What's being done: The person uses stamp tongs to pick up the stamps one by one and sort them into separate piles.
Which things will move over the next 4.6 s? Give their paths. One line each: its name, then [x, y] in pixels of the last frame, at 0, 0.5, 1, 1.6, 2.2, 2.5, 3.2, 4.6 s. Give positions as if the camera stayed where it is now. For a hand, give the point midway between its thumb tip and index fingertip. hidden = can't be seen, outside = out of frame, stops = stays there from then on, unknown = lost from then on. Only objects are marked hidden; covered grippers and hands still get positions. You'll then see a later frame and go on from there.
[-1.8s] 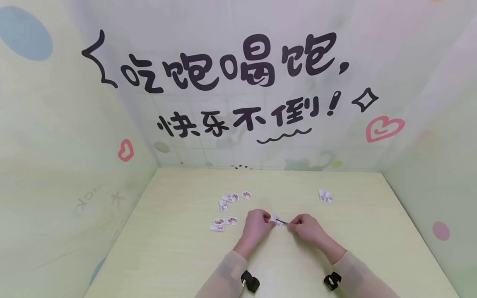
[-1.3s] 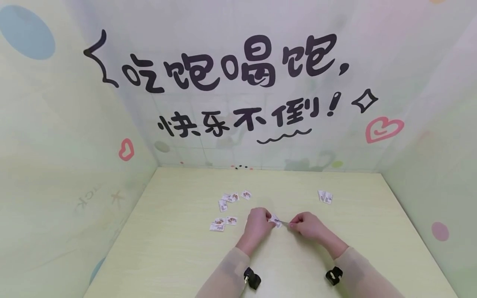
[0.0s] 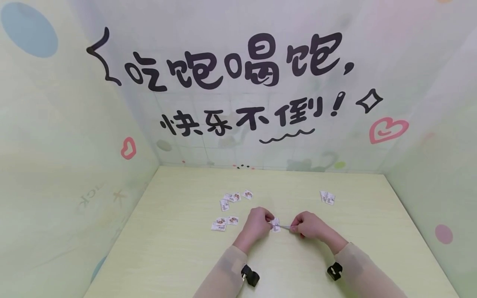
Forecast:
metal stamp tongs: [287, 228] [287, 228] [291, 227] [293, 227] [298, 224] [309, 219] [328, 211] [331, 207]
small white rectangular stamp: [275, 224] [276, 224] [279, 222] [281, 221] [288, 219] [299, 213] [318, 203] [321, 198]
left hand: [265, 222] [265, 222] [240, 219] [213, 224] stops
right hand: [282, 230] [283, 230] [285, 229] [288, 229] [293, 227] [303, 222] [323, 214] [325, 211]

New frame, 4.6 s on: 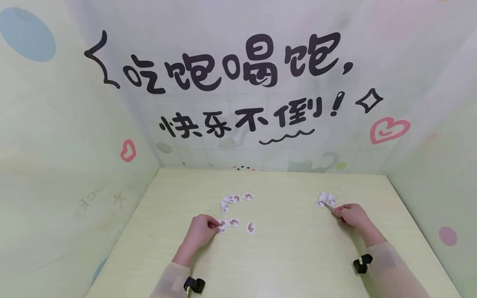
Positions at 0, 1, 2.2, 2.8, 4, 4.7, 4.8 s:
metal stamp tongs: [332, 208] [329, 211] [246, 228] [233, 236] [232, 233] [234, 234] [237, 236]
right hand: [326, 212] [322, 214] [241, 231] [229, 239] [226, 236] [230, 238] [232, 239]

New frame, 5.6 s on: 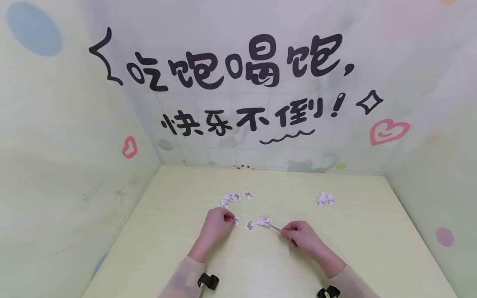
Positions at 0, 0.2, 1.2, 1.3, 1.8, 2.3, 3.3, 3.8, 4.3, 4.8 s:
metal stamp tongs: [277, 228] [286, 229] [287, 232] [288, 231] [285, 225] [287, 223] [284, 226] [285, 226] [285, 228] [284, 231]
small white rectangular stamp: [264, 221] [273, 220] [276, 223] stops
left hand: [228, 220] [248, 221] [264, 223] [264, 223] [262, 225] [263, 221] [262, 225] stops
right hand: [272, 232] [280, 233] [282, 234] [283, 233] [282, 227] [282, 228] [280, 229] [281, 229] [279, 232] [279, 233]

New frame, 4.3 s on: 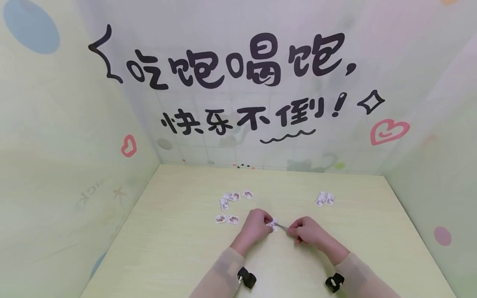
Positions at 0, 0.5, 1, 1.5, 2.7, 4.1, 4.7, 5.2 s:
metal stamp tongs: [285, 228] [284, 231] [285, 232] [285, 230] [283, 228] [308, 224] [327, 221] [337, 216]
small white rectangular stamp: [274, 224] [273, 224] [273, 224] [273, 223] [271, 221] [297, 215] [317, 212] [327, 207]
left hand: [265, 225] [265, 225] [265, 226] [259, 219] [215, 204] stops
right hand: [279, 232] [279, 233] [279, 233] [279, 232] [277, 231] [302, 226] [321, 225] [330, 220]

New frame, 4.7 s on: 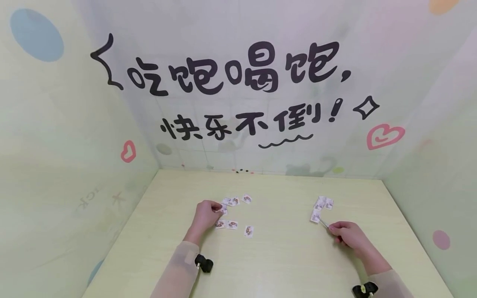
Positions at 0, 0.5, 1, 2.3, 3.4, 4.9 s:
metal stamp tongs: [326, 224] [335, 219] [337, 218] [337, 219] [324, 215] [233, 210]
small white rectangular stamp: [315, 216] [326, 210] stops
right hand: [320, 229] [328, 224] [329, 222] [331, 224] [318, 217] [228, 214]

